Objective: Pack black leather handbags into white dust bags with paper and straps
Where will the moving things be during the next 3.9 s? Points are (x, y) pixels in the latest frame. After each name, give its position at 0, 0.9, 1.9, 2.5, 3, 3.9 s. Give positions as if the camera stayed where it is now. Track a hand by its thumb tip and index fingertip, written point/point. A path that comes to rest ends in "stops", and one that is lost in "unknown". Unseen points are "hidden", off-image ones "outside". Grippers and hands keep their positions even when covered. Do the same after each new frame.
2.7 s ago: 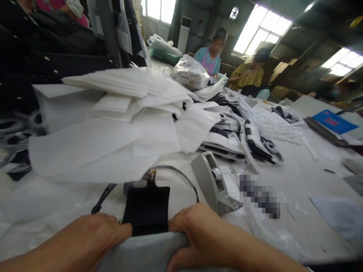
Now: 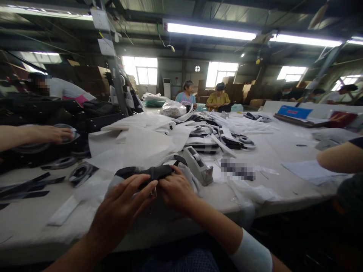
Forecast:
black handbag with white cover sheet: (150, 190) (153, 184) (155, 172) (157, 173) stops
left hand: (146, 197)/(152, 186) (149, 188)/(157, 182) (152, 173)/(155, 170) (154, 183)/(156, 178) (153, 183)/(155, 180) (154, 184)/(156, 188)
right hand: (160, 188)/(160, 189) (160, 175)/(162, 173) (155, 196)/(155, 186) (161, 189)/(155, 184) (161, 190)/(157, 188) (160, 198)/(156, 195)

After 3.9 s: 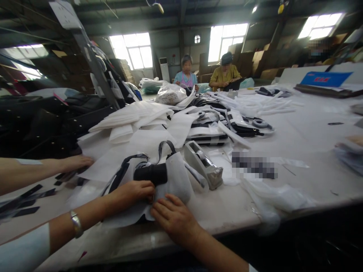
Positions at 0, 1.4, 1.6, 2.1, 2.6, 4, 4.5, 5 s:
black handbag with white cover sheet: (150, 185) (151, 196) (151, 197) (150, 197) (144, 180) (155, 199) (159, 193) (157, 194)
left hand: (149, 196)/(152, 200) (153, 206)/(154, 207) (155, 206)/(153, 206) (150, 206)/(152, 206) (120, 201)/(111, 181) (139, 198)/(144, 190) unknown
right hand: (156, 217)/(151, 213) (153, 203)/(157, 201) (154, 203)/(156, 203) (158, 205)/(155, 204) (182, 192)/(188, 173) (172, 196)/(175, 183) (179, 200)/(181, 187) (174, 193)/(180, 184)

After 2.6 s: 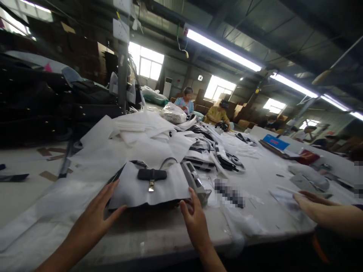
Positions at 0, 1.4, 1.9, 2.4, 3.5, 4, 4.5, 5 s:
black handbag with white cover sheet: (151, 187) (150, 221) (149, 224) (150, 226) (150, 215) (148, 216) (149, 210) (146, 211)
left hand: (122, 203)/(116, 181) (144, 203)/(146, 196) unknown
right hand: (183, 205)/(190, 188) (172, 207)/(173, 196) (177, 212)/(175, 201) (174, 204)/(176, 197) (176, 243)/(169, 207) (176, 232)/(167, 217) (165, 234)/(161, 204) (166, 222)/(158, 209)

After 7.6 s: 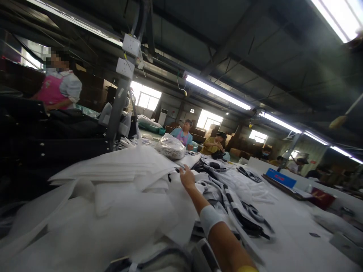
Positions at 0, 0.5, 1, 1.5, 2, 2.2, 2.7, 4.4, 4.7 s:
folded white foam strip: (192, 161) (191, 160) (198, 177) outside outside outside outside hidden hidden
right hand: (176, 170)/(179, 167) (194, 164)/(196, 163) (208, 179)/(205, 169) outside outside outside outside outside outside

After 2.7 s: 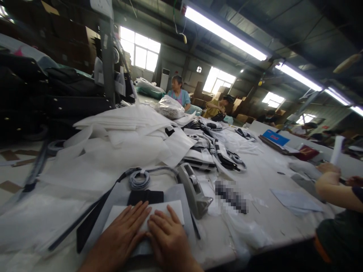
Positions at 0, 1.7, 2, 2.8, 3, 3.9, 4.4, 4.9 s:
folded white foam strip: (145, 217) hidden hidden (143, 219) (143, 220) (143, 217) (151, 218) (152, 220)
clear plastic strip: hidden (236, 233) (234, 224) (219, 253) (191, 260) (194, 240) (220, 214) (234, 245)
right hand: (150, 233)/(146, 222) (234, 210)/(236, 212) (233, 205)/(236, 205) (215, 229)/(217, 239) (189, 246)/(187, 255) (197, 231)/(199, 240) (217, 216)/(214, 205) (182, 235)/(179, 235)

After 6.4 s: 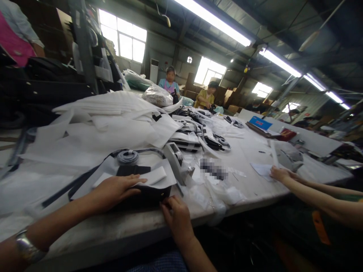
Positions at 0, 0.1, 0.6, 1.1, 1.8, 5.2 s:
black handbag with white cover sheet: (126, 187) (126, 187) (127, 185) (126, 184) (127, 187) (138, 193)
left hand: (140, 191)/(146, 179) (140, 190)/(146, 179) (139, 190)/(145, 179) (140, 191)/(145, 179) (140, 189)/(145, 179) (125, 199)/(140, 184)
right hand: (164, 204)/(161, 207) (162, 213)/(159, 215) (187, 226)/(185, 232) (183, 245)/(182, 251) (193, 224)/(188, 226) unknown

